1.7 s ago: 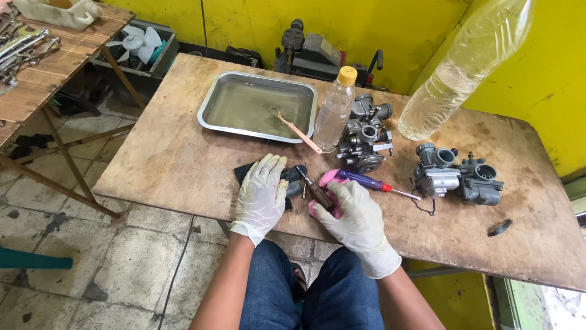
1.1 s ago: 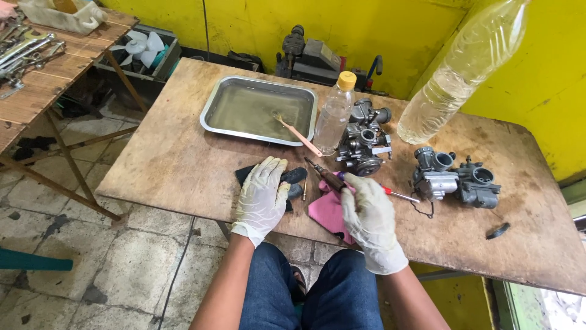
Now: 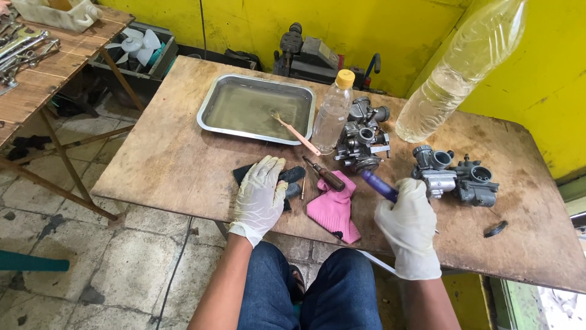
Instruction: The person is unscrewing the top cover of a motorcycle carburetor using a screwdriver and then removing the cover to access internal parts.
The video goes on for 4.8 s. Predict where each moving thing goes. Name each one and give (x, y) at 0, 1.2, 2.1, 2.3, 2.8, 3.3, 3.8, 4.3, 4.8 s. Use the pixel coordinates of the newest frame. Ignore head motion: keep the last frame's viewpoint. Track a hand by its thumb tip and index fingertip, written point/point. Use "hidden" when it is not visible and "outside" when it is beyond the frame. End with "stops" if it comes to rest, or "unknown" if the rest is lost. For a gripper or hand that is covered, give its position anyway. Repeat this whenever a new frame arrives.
purple and red screwdriver: (385, 190) (389, 142) (280, 197) (281, 194) (283, 203) (341, 190) (347, 184) (354, 182) (328, 177)
dark metal carburetor: (362, 146) (365, 148) (275, 164) (275, 163) (269, 169) (275, 171) (278, 172) (279, 174) (284, 173)
left hand: (285, 183)/(284, 161) (279, 177)/(278, 157) (259, 167)/(255, 146) (267, 171)/(252, 145) (277, 189)/(242, 143) (281, 194)/(251, 147) (282, 199)/(256, 150) (283, 200)/(259, 147) (290, 202)/(264, 144)
right hand: (390, 206)/(396, 190) (369, 153)/(384, 145) (267, 175)/(289, 149) (275, 176)/(296, 154) (280, 193)/(300, 160) (318, 180)/(325, 155) (319, 183)/(324, 163) (319, 186)/(327, 162) (308, 185)/(318, 174)

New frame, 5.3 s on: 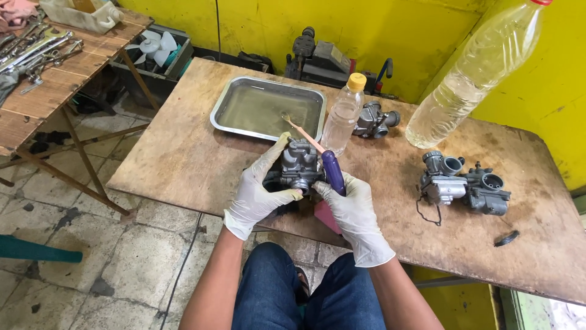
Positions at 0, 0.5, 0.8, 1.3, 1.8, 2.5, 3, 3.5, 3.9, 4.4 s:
purple and red screwdriver: (334, 174) (332, 170) (342, 159) (362, 138) (328, 123) (307, 115) (310, 117) (308, 124) (328, 141) (316, 139)
left hand: (308, 197)/(289, 138) (301, 194)/(284, 136) (298, 193)/(280, 137) (298, 193)/(278, 139) (298, 196)/(279, 140) (290, 192)/(275, 141) (292, 192)/(275, 141) (288, 192)/(276, 141) stops
right hand: (310, 181)/(318, 175) (311, 177)/(320, 164) (326, 165)/(328, 158) (345, 133)/(351, 121) (315, 117)/(313, 109) (290, 125)/(309, 65) (301, 116)/(313, 73) (298, 121)/(310, 81) (337, 128)/(364, 90) (316, 129)/(335, 94)

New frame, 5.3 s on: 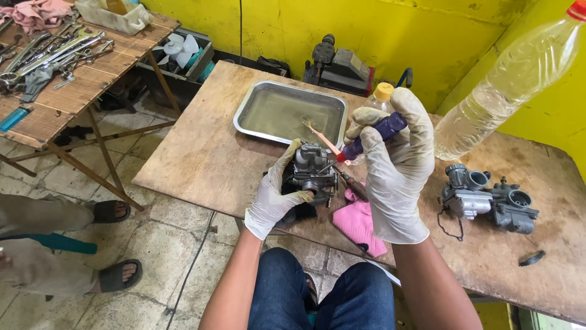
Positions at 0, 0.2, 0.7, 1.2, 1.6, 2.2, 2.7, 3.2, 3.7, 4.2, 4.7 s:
purple and red screwdriver: (358, 146) (358, 144) (379, 140) (330, 178) (335, 184) (330, 179) (332, 168) (338, 167) (332, 174) (337, 172) (335, 165)
dark metal carburetor: (314, 172) (314, 172) (299, 159) (296, 158) (296, 159) (296, 160) (297, 163) (304, 165) stops
left hand: (316, 194)/(298, 141) (316, 194)/(298, 142) (303, 173)/(278, 137) (293, 169)/(271, 138) (293, 182)/(269, 139) (286, 169)/(277, 147) (283, 160)/(279, 152) (292, 163)/(283, 155) (287, 167)/(275, 156) (292, 169)/(277, 156) (298, 168)/(284, 157)
right hand: (367, 130)/(397, 100) (367, 128)/(397, 98) (358, 143)/(366, 109) (322, 179)/(325, 180) (325, 185)/(327, 179) (316, 176)/(317, 172) (322, 163)/(325, 162) (327, 166)/(331, 165) (327, 174)/(324, 164) (329, 170)/(325, 162) (323, 157)/(321, 154)

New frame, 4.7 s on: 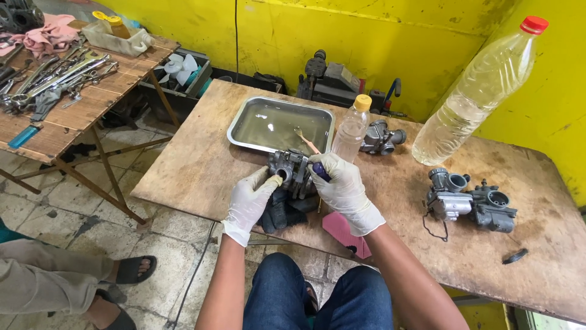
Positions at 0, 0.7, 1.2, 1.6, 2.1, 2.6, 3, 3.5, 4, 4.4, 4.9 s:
purple and red screwdriver: (321, 171) (309, 206) (397, 199) (404, 233) (368, 224) (350, 215) (350, 215) (346, 213) stops
dark metal carburetor: (291, 172) (282, 181) (280, 186) (281, 185) (281, 185) (281, 186) (280, 186) (281, 187) (282, 189) stops
left hand: (288, 175)/(276, 166) (281, 196)/(265, 160) (269, 200)/(262, 162) (270, 200)/(261, 162) (269, 199)/(261, 163) (270, 199)/(261, 163) (269, 199)/(261, 163) (270, 197)/(261, 163) (281, 202)/(265, 167) (287, 202)/(266, 168) (286, 207)/(276, 166)
right hand: (310, 165)/(307, 162) (308, 201)/(299, 185) (377, 196)/(380, 182) (412, 245)/(415, 233) (370, 236)/(376, 221) (360, 229)/(357, 212) (360, 229)/(355, 211) (356, 222)/(348, 229) (354, 221)/(352, 206) stops

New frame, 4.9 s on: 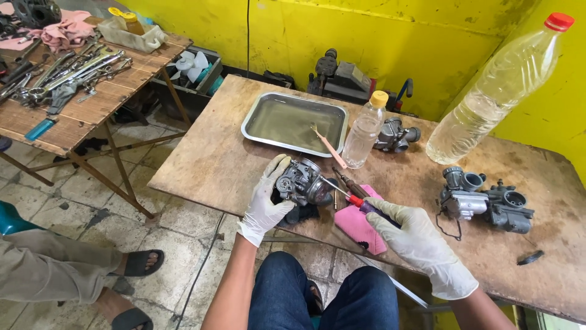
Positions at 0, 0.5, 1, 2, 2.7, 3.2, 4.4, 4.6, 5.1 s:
purple and red screwdriver: (363, 205) (363, 206) (366, 209) (368, 208) (367, 206) (370, 210) (330, 180) stops
left hand: (298, 202)/(290, 160) (299, 200)/(298, 169) (298, 196)/(297, 176) (298, 196)/(300, 172) (299, 196)/(298, 172) (295, 195)/(298, 173) (303, 201)/(301, 168) stops
right hand: (371, 220)/(368, 204) (373, 219)/(370, 208) (375, 226)/(370, 202) (372, 225)/(386, 191) (368, 220)/(381, 186) (375, 226)/(378, 199) (326, 188)/(331, 181) stops

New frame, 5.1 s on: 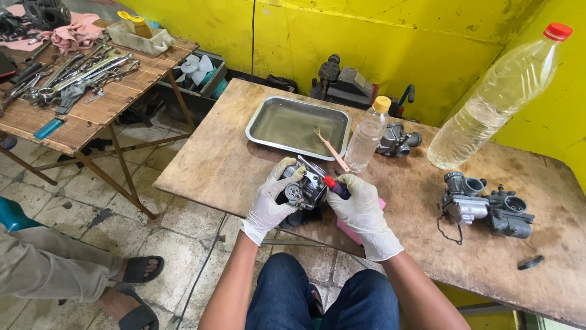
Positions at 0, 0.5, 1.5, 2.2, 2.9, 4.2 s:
purple and red screwdriver: (332, 184) (333, 185) (331, 183) (335, 184) (372, 185) (427, 178)
round metal carburetor cover: hidden hidden hidden hidden (355, 201) (398, 193)
right hand: (330, 191)/(334, 186) (330, 191)/(334, 188) (329, 192)/(332, 185) (333, 193)/(336, 186) (358, 201)/(366, 195) (408, 193)/(421, 192)

